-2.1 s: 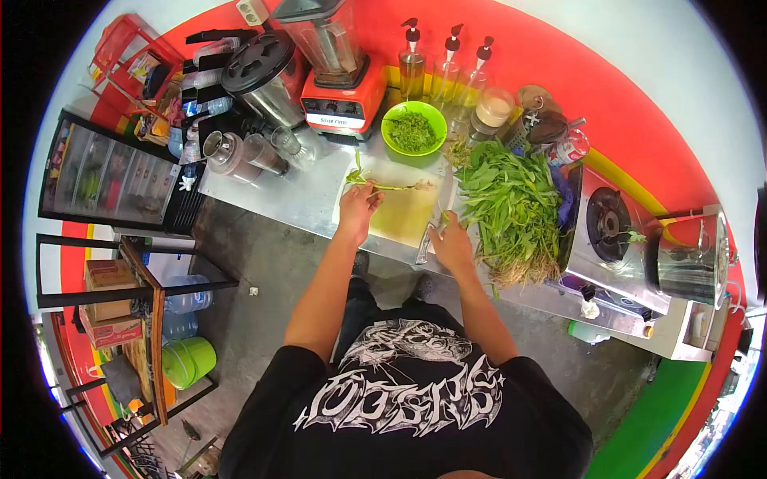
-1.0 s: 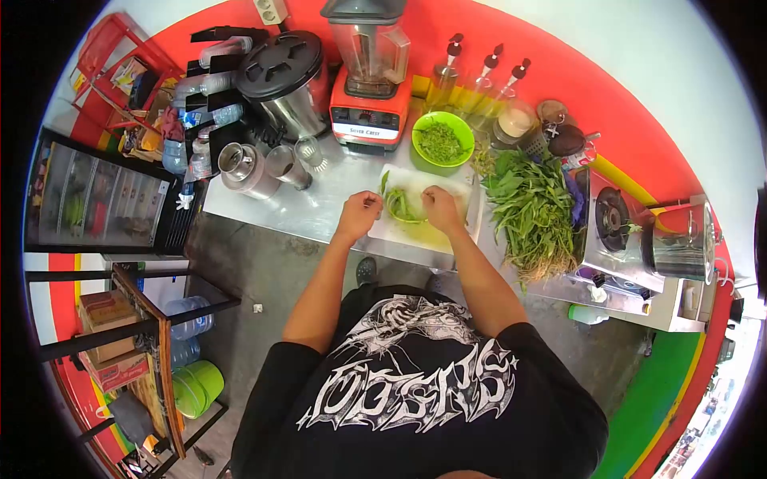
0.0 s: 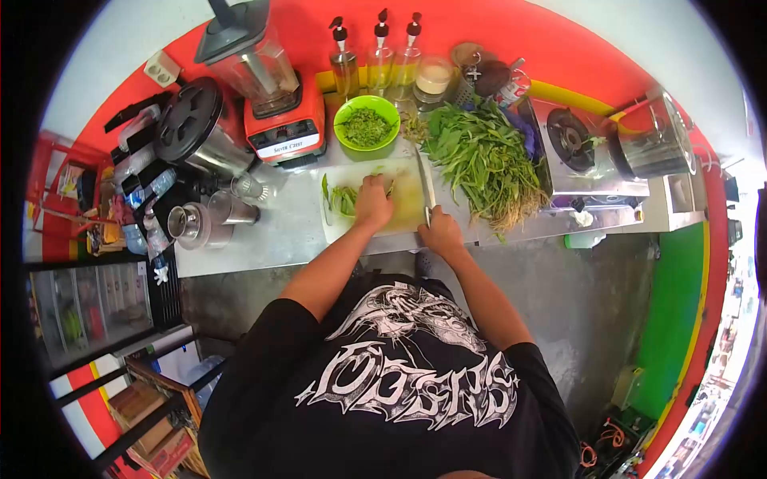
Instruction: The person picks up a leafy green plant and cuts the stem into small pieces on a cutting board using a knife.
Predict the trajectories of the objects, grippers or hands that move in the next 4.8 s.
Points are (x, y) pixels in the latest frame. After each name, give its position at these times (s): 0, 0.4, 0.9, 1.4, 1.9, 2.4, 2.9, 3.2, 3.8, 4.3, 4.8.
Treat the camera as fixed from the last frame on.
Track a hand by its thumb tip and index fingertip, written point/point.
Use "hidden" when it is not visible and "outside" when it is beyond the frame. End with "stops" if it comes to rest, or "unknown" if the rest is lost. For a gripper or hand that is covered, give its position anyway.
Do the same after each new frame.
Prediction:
large kitchen knife: (425, 192) (420, 198) (420, 207) (408, 199) (445, 192) (497, 195) (469, 182) (443, 170) (444, 120) (428, 130) (384, 110)
leafy green plant stem: (362, 198) (361, 197) (365, 195) (358, 196) (364, 194) (381, 201) (381, 201) (372, 205) (365, 212) (340, 154) (320, 122)
left hand: (386, 192)/(382, 173) (388, 199)/(385, 195) (391, 200)/(390, 196) (386, 200)/(386, 195) (405, 190)/(401, 184) (424, 138)/(418, 140) (406, 172)/(404, 167) (375, 212)/(374, 202) (359, 216)/(358, 211) (334, 166)/(334, 156) (339, 139)/(339, 125)
right hand: (425, 222)/(436, 214) (433, 225)/(441, 219) (434, 235)/(439, 225) (427, 226)/(434, 217) (459, 222)/(468, 217) (500, 224)/(506, 221) (479, 210)/(484, 211) (462, 194)/(468, 197) (456, 149)/(458, 158) (439, 154)/(443, 163) (375, 154)/(374, 140)

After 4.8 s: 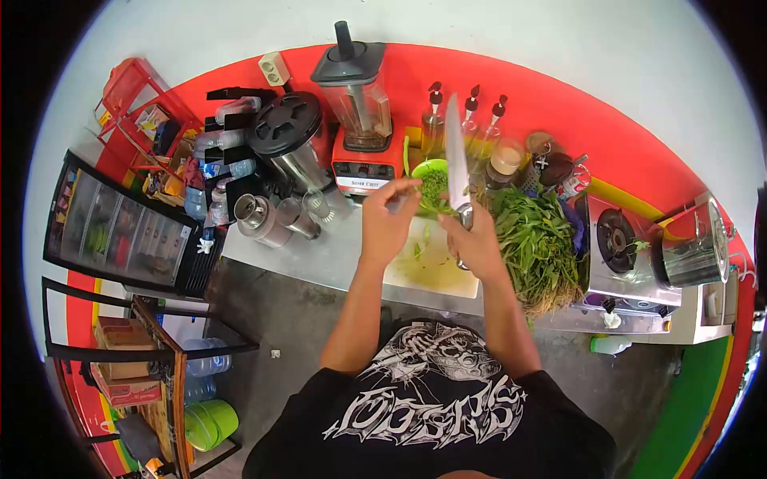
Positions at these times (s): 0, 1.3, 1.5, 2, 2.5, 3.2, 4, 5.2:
large kitchen knife: (459, 177) (386, 181) (386, 189) (405, 212) (425, 235) (420, 226) (396, 211) (364, 202)
leafy green plant stem: (406, 171) (356, 199) (361, 204) (385, 221) (359, 218) (365, 200) (377, 223) (369, 236)
left hand: (417, 191)/(419, 179) (357, 204)/(356, 197) (358, 211)/(359, 202) (385, 223)/(390, 216) (362, 220)/(364, 213) (354, 206)/(356, 205) (371, 232)/(372, 225) (371, 240)/(383, 236)
right hand: (442, 213)/(444, 200) (392, 207)/(393, 195) (395, 216)/(399, 202) (411, 234)/(410, 221) (428, 245)/(423, 264) (426, 236)/(418, 243) (402, 233)/(402, 215) (383, 237)/(386, 216)

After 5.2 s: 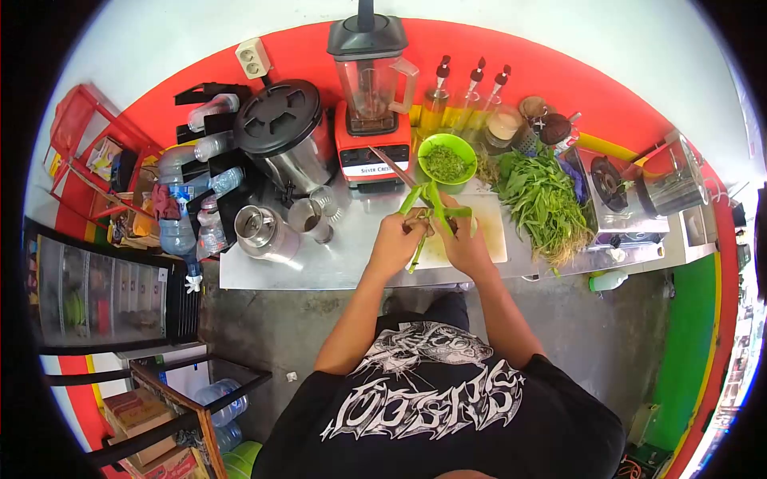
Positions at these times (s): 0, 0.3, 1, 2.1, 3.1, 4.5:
large kitchen knife: (410, 183) (410, 182) (440, 221) (446, 231) (452, 222) (445, 194)
leafy green plant stem: (427, 218) (425, 214) (395, 215) (392, 201) (418, 193) (396, 234)
left hand: (422, 223)/(431, 216) (421, 222)/(430, 217) (407, 212)/(410, 211) (409, 205)/(416, 207) (414, 204)/(421, 195) (397, 227)/(402, 223)
right hand: (440, 216)/(438, 194) (443, 215)/(442, 197) (453, 220)/(445, 228) (454, 232)/(453, 230) (448, 217)/(441, 203) (445, 212)/(447, 194)

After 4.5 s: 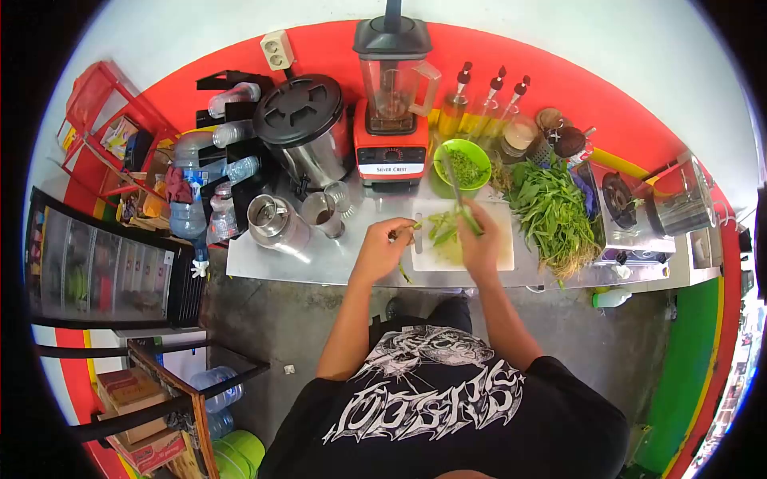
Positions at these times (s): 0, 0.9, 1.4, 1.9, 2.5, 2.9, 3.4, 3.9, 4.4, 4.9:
large kitchen knife: (459, 198) (465, 215) (430, 209) (451, 211) (456, 233) (489, 240) (452, 233) (471, 238) (499, 251) (479, 243)
leafy green plant stem: (407, 234) (415, 217) (417, 222) (430, 222) (419, 207) (419, 224) (399, 231) (439, 232) (470, 240) (466, 244)
left hand: (409, 227)/(415, 223) (412, 222)/(414, 217) (418, 225)/(422, 218) (427, 223)/(430, 218) (418, 210)/(421, 203) (416, 202)/(417, 196) (393, 209)/(393, 204) (422, 212)/(423, 209) (457, 230)/(458, 229) (449, 237)/(450, 235)
right hand: (458, 216)/(461, 198) (472, 229)/(473, 218) (448, 226)/(438, 214) (455, 226)/(454, 219) (454, 236)/(461, 232) (485, 253)/(491, 247) (454, 249)/(458, 239) (469, 255)/(473, 252) (500, 273)/(501, 279) (479, 269)/(487, 267)

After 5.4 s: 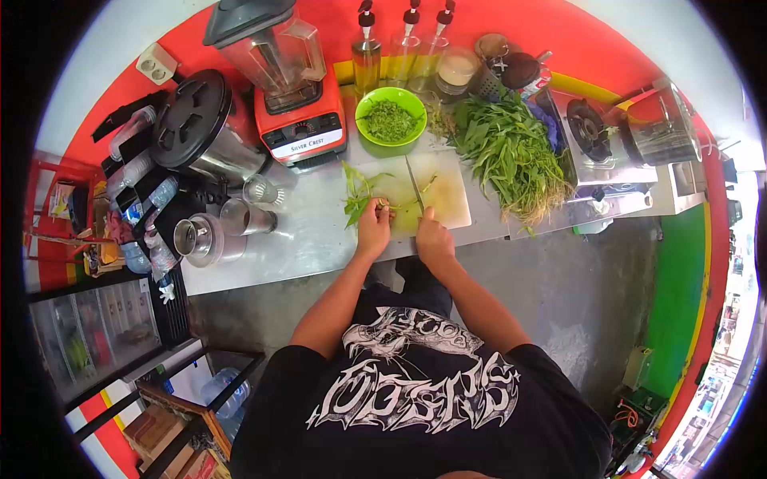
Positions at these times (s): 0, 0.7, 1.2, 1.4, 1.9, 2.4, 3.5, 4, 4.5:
large kitchen knife: (417, 192) (414, 177) (394, 168) (392, 163) (377, 153) (341, 198) (338, 210) (333, 213) (331, 215)
leafy green plant stem: (407, 204) (375, 189) (373, 179) (375, 166) (350, 166) (345, 172) (349, 183) (346, 186) (334, 189)
left hand: (387, 203)/(388, 202) (356, 168)/(362, 162) (368, 168)/(373, 158) (365, 168)/(368, 153) (341, 159)/(343, 147) (333, 161)/(336, 147) (346, 173)/(354, 164) (347, 179)/(354, 171) (328, 179)/(336, 170)
right hand: (423, 218)/(429, 216) (409, 198)/(409, 209) (389, 192)/(396, 201) (387, 182)/(394, 193) (394, 181)/(383, 175) (377, 227)/(369, 188) (377, 236)/(367, 197) (369, 237)/(359, 197) (369, 239)/(361, 193)

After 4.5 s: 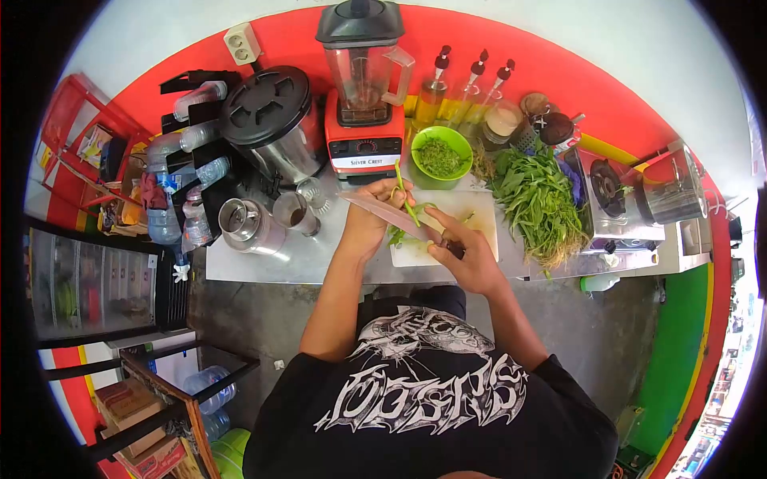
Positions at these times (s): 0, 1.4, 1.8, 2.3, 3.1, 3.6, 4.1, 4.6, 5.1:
large kitchen knife: (401, 220) (402, 212) (399, 213) (396, 220) (391, 228) (387, 223) (391, 221) (381, 218) (375, 222)
leafy green plant stem: (406, 199) (417, 203) (415, 205) (412, 209) (419, 218) (418, 221) (412, 216) (402, 215) (395, 218)
left hand: (405, 189)/(410, 184) (411, 195)/(420, 198) (410, 187)/(414, 187) (408, 195)/(413, 199) (419, 203)/(425, 208) (420, 208)/(426, 211) (414, 200)/(418, 210) (400, 196)/(406, 205) (391, 202)/(397, 207)
right hand: (431, 247)/(431, 207) (430, 241)/(428, 207) (430, 244)/(425, 211) (428, 248)/(424, 215) (423, 254)/(424, 214) (422, 248)/(430, 222) (424, 249)/(429, 219) (412, 249)/(417, 213) (409, 253)/(406, 215)

